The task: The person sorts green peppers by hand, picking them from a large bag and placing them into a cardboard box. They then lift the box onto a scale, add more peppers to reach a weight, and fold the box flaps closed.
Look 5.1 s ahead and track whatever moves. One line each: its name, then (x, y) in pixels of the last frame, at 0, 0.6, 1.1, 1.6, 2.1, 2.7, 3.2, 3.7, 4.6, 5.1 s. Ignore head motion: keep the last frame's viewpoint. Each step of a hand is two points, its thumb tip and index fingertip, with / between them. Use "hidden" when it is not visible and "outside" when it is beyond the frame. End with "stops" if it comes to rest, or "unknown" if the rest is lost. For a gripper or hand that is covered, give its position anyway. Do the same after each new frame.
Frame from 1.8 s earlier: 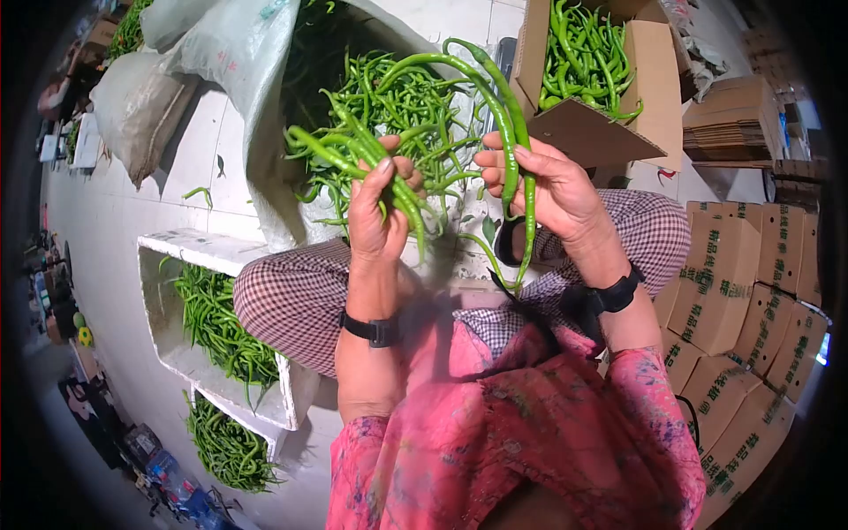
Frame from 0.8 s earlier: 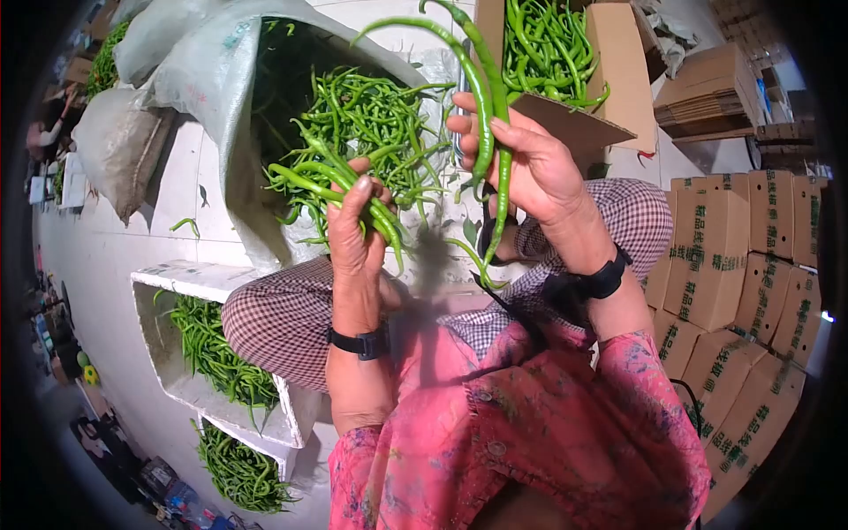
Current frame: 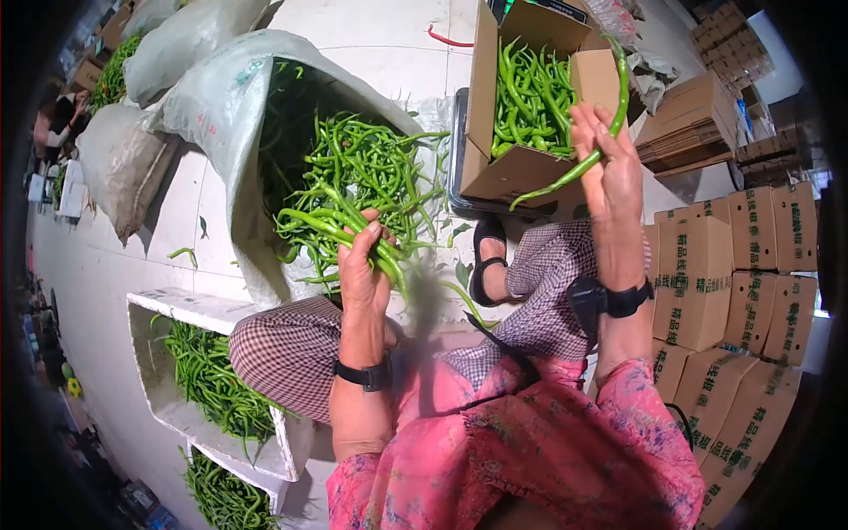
bunch of green peppers: (352, 232) (329, 247) (361, 241) (366, 243) (362, 240) (400, 209) (430, 217) (430, 226) (424, 224) (422, 215)
left hand: (374, 227)/(373, 213) (343, 257)/(350, 232) (404, 266)/(408, 241) (356, 235)/(379, 222) (358, 225)/(379, 214) (419, 242)/(397, 209) (428, 250)/(406, 215) (427, 243)/(419, 239) (420, 238)/(422, 231) (417, 256)/(413, 243)
right hand: (595, 121)/(588, 106) (414, 214)/(401, 233) (423, 189)/(402, 196) (406, 209)/(392, 198) (446, 192)/(447, 197) (406, 226)/(400, 218) (423, 210)/(412, 204) (418, 211)/(412, 195) (422, 210)/(419, 207) (428, 210)/(427, 199)

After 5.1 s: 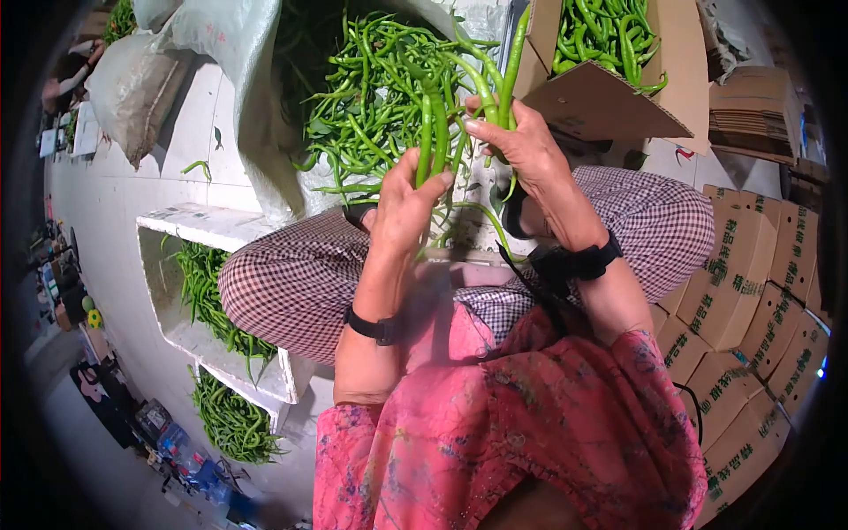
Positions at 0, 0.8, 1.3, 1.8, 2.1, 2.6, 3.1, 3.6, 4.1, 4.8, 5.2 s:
bunch of green peppers: (461, 126) (469, 135) (431, 130) (454, 133) (507, 117) (732, 63) (631, 37) (631, 37) hidden hidden hidden
left hand: (449, 176)/(445, 159) (473, 175)/(462, 157) (438, 149)/(446, 130) (474, 171)/(469, 134) (529, 196)/(512, 131) (449, 170)/(448, 135) (337, 94)/(338, 79) (291, 170)/(294, 162) (343, 183)/(346, 186) (347, 135)/(348, 123) (353, 180)/(354, 162)
right hand: (470, 122)/(470, 108) (471, 155)/(445, 120) (477, 180)/(475, 122) (462, 171)/(459, 130) (496, 140)/(482, 127) (743, 21)/outside (654, 55)/(652, 53) (655, 91)/(644, 76) (669, 69)/(651, 33) (444, 192)/(447, 189) (411, 174)/(421, 180)

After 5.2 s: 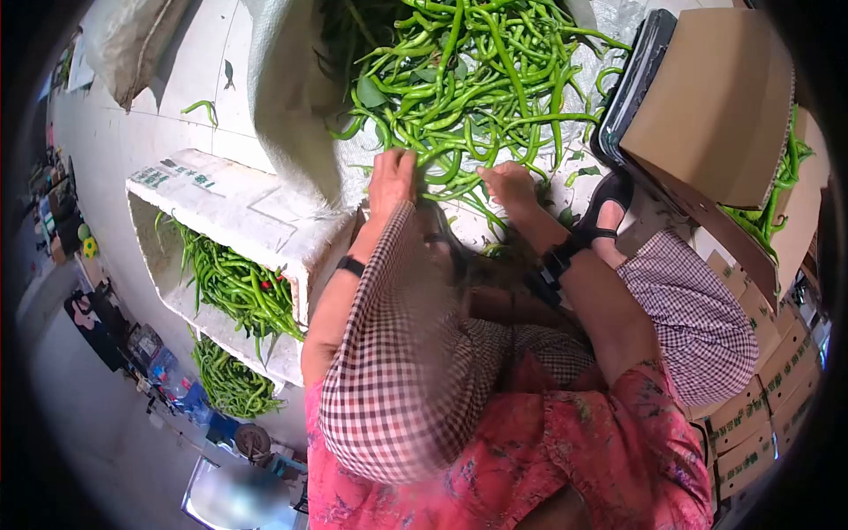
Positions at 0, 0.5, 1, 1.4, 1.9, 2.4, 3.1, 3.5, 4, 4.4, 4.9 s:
pair of green peppers: hidden (409, 134) (395, 153) (185, 237) (201, 315) hidden hidden hidden hidden hidden hidden
bunch of green peppers: hidden (525, 142) (579, 118) (565, 118) (541, 120) (558, 129) (539, 100) (584, 86) (569, 86) (533, 118) (580, 112)
small handful of green peppers: hidden hidden hidden hidden hidden hidden hidden (448, 75) (383, 111) (376, 100) (444, 77)
left hand: (407, 175)/(413, 152) (411, 149)/(414, 136) (390, 149)/(405, 135) (184, 237)/(181, 213) (191, 314)/(188, 302) (395, 180)/(385, 167) (447, 116)/(444, 100) (464, 119)/(467, 79) (399, 136)/(395, 114) (405, 114)/(403, 102) (471, 76)/(468, 70)
right hand: (479, 175)/(488, 183) (508, 151)/(510, 157) (573, 123)/(578, 116) (571, 135)/(566, 121) (540, 113)/(537, 114) (543, 128)/(545, 131) (518, 109)/(529, 108) (572, 87)/(572, 89) (562, 93)/(557, 95) (530, 131)/(525, 128) (574, 119)/(563, 122)

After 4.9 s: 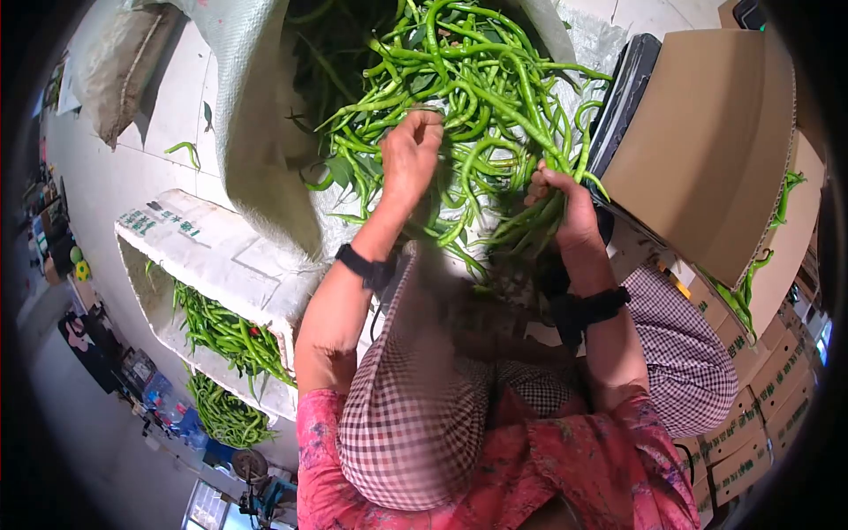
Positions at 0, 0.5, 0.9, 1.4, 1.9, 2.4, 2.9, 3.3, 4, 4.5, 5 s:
bunch of green peppers: (556, 162) (572, 156) (564, 156) (567, 155) (574, 156) (578, 167) (577, 180) (580, 190) (583, 357) (591, 398) (593, 373)
small handful of green peppers: (417, 132) (425, 170) (443, 115) (448, 117) (426, 143) (373, 217) (161, 354) hidden hidden hidden hidden
left hand: (444, 131)/(442, 123) (446, 160)/(431, 166) (463, 112)/(441, 116) (469, 126)/(454, 117) (442, 149)/(449, 164) (383, 241)/(384, 235) (185, 359)/(195, 354) (201, 384)/(189, 363) (541, 458)/(517, 371) (516, 397)/(535, 364) (565, 399)/(559, 367)
right hand: (549, 170)/(539, 173) (568, 170)/(559, 160) (557, 170)/(547, 162) (559, 168)/(547, 160) (569, 165)/(555, 156) (572, 176)/(559, 165) (573, 188)/(565, 178) (572, 199)/(552, 169) (532, 412)/(543, 356) (591, 430)/(567, 389) (606, 366)/(578, 336)

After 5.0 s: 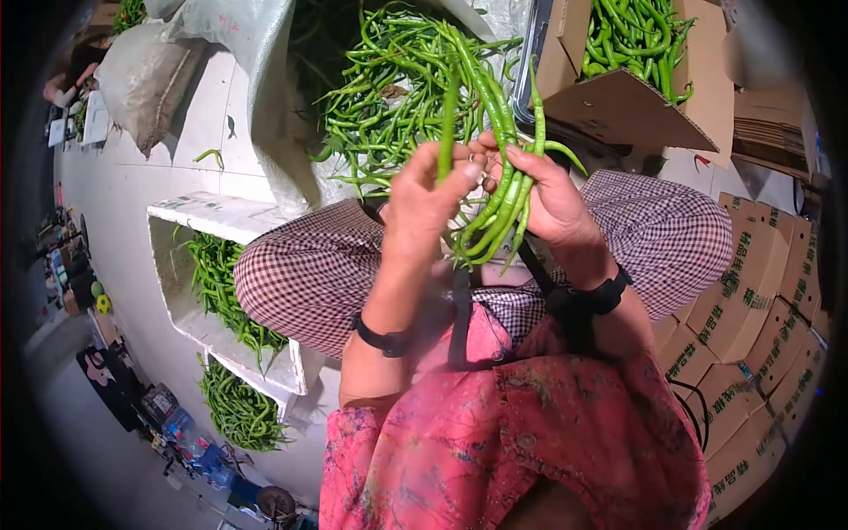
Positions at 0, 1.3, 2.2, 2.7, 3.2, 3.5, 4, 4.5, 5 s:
bunch of green peppers: (506, 159) (539, 132) (478, 169) (479, 173) (477, 155) (490, 159) (461, 155) (493, 140) (514, 174)
left hand: (478, 169)/(469, 154) (449, 152)/(454, 143) (430, 133)/(451, 126) (420, 131)/(445, 117) (448, 149)/(434, 134) (508, 178)/(484, 153) (470, 159)/(476, 140) (500, 179)/(492, 140) (442, 167)/(436, 142)
right hand: (514, 149)/(482, 137) (534, 132)/(508, 119) (501, 163)/(482, 163) (515, 159)/(493, 161) (530, 145)/(507, 141) (517, 144)/(500, 137) (526, 150)/(506, 149) (488, 167)/(479, 142) (512, 168)/(476, 137)

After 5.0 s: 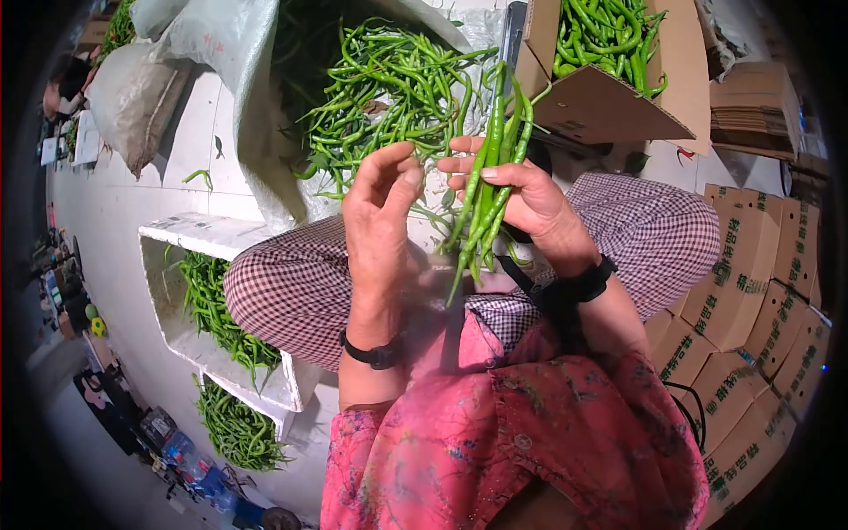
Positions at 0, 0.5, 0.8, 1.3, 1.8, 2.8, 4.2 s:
bunch of green peppers: (493, 179) (482, 186) (480, 187) (475, 189) (663, 130) (635, 32) (624, 17)
left hand: (420, 175)/(413, 151) (460, 173)/(469, 164) (463, 174)/(468, 158) (464, 170)/(458, 156) (441, 166)/(453, 146) (542, 39)/(538, 49) (536, 32)/(506, 27)
right hand: (490, 173)/(454, 145) (487, 192)/(448, 168) (485, 173)/(453, 165) (481, 165)/(453, 171) (664, 141)/(609, 96) (690, 108)/(680, 97) (723, 133)/(710, 127)

